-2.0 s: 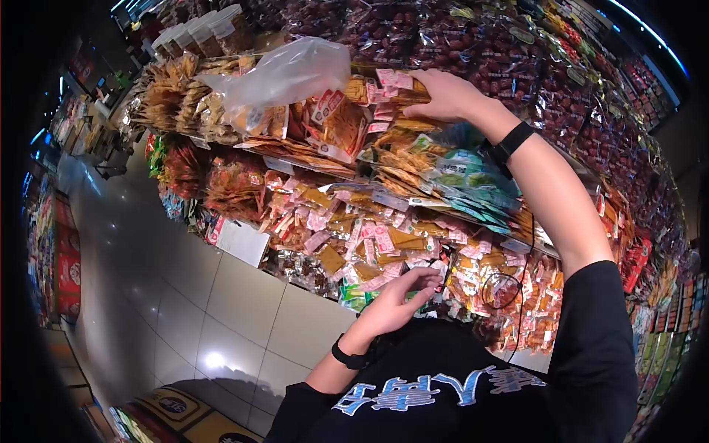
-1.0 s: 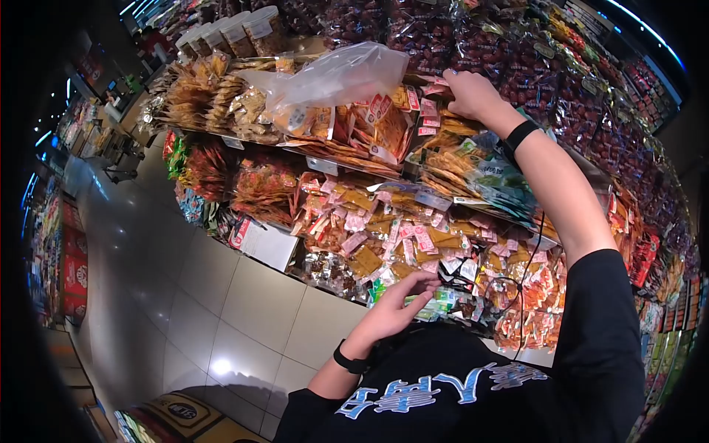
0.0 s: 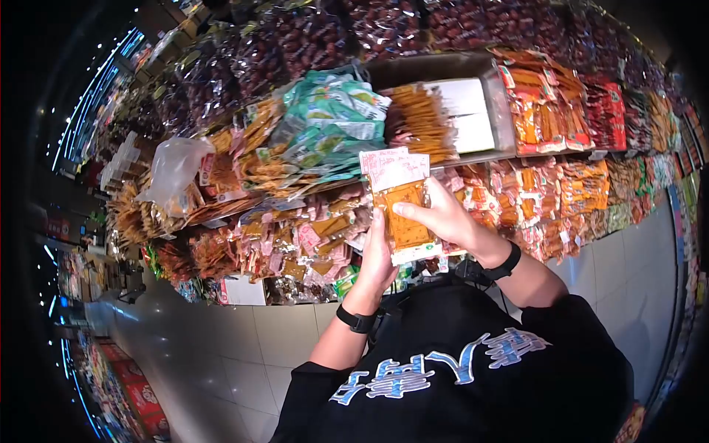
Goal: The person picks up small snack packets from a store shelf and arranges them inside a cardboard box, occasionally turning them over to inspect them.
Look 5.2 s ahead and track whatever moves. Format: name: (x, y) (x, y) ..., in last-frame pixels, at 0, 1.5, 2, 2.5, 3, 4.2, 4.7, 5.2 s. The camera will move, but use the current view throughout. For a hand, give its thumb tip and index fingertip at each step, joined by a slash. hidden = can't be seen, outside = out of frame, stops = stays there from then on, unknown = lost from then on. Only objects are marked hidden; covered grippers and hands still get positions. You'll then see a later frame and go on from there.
bunch of pink-topped brown snack packets: (403, 208) (392, 150) (393, 156) (403, 159) (455, 128) (475, 132) stops
left hand: (372, 209)/(397, 198) (399, 185)/(389, 172) (397, 192)/(387, 180) (405, 197)/(393, 181) (455, 186)/(432, 156) unknown
right hand: (399, 208)/(396, 178) (485, 148)/(471, 134) (478, 148)/(472, 142) (476, 145)/(473, 141) (447, 154)/(446, 143) (471, 145)/(468, 142) (469, 146)/(463, 132) (438, 90)/(445, 80)

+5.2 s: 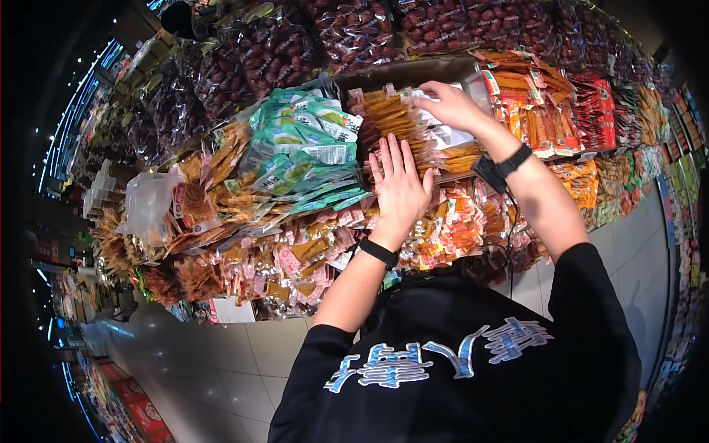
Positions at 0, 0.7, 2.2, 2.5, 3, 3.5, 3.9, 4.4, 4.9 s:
bunch of pink-topped brown snack packets: (192, 168) (192, 168) (206, 154) (200, 153) (240, 171) (377, 166) (436, 131) (383, 78) (380, 88)
right hand: (415, 103)/(423, 89) (390, 110)/(386, 103) (439, 156)/(427, 131) (445, 159)/(433, 133) (375, 194)/(367, 108) (394, 196)/(395, 129) (451, 148)/(450, 118) (413, 83)/(395, 67) (397, 91)/(389, 76)

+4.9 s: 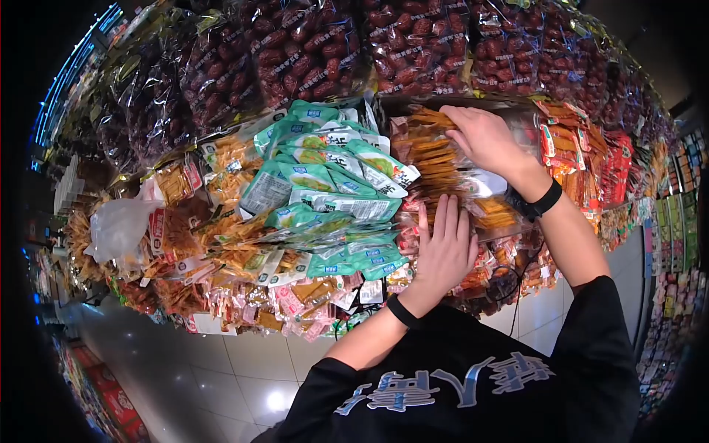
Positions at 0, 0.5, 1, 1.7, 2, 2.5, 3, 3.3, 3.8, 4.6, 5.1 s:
bunch of pink-topped brown snack packets: (434, 124) (462, 122) (449, 128) (461, 140) (455, 123) (407, 130) (411, 132) (425, 141) (438, 124) (421, 115) (416, 120)
left hand: (474, 236)/(461, 212) (476, 236)/(462, 210) (475, 238)/(462, 211) (475, 173)/(440, 144) (467, 177)/(439, 155) (464, 182)/(440, 159) (463, 186)/(439, 160) (463, 185)/(437, 168) (470, 184)/(433, 148) (467, 182)/(428, 152) (467, 183)/(427, 152)
right hand: (453, 132)/(445, 110) (487, 139)/(488, 123) (476, 136)/(469, 122) (495, 154)/(484, 134) (494, 141)/(486, 116) (434, 145)/(421, 122) (439, 148)/(431, 126) (458, 154)/(448, 135) (461, 156)/(448, 113) (459, 129)/(449, 112) (450, 133)/(446, 112)

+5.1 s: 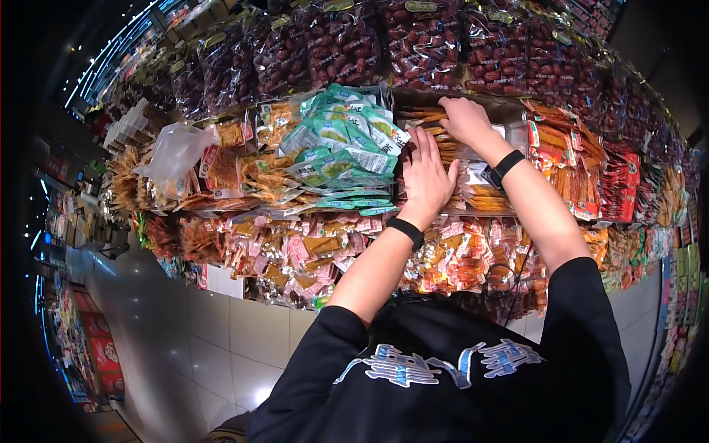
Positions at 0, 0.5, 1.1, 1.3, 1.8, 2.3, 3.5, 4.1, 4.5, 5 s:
left hand: (457, 160)/(425, 131) (457, 162)/(425, 133) (457, 162)/(426, 132) (457, 162)/(426, 133) (456, 163)/(425, 130) (469, 201)/(446, 165) (381, 331)/(372, 311) (313, 337)/(312, 318) (252, 335)/(256, 324) (268, 334)/(273, 321)
right hand: (446, 122)/(445, 106) (448, 115)/(449, 111) (439, 111)/(435, 106) (429, 114)/(432, 107) (441, 134)/(439, 124) (447, 129)/(442, 117) (476, 117)/(469, 116) (434, 231)/(421, 192) (320, 281)/(315, 272) (391, 304)/(386, 296)

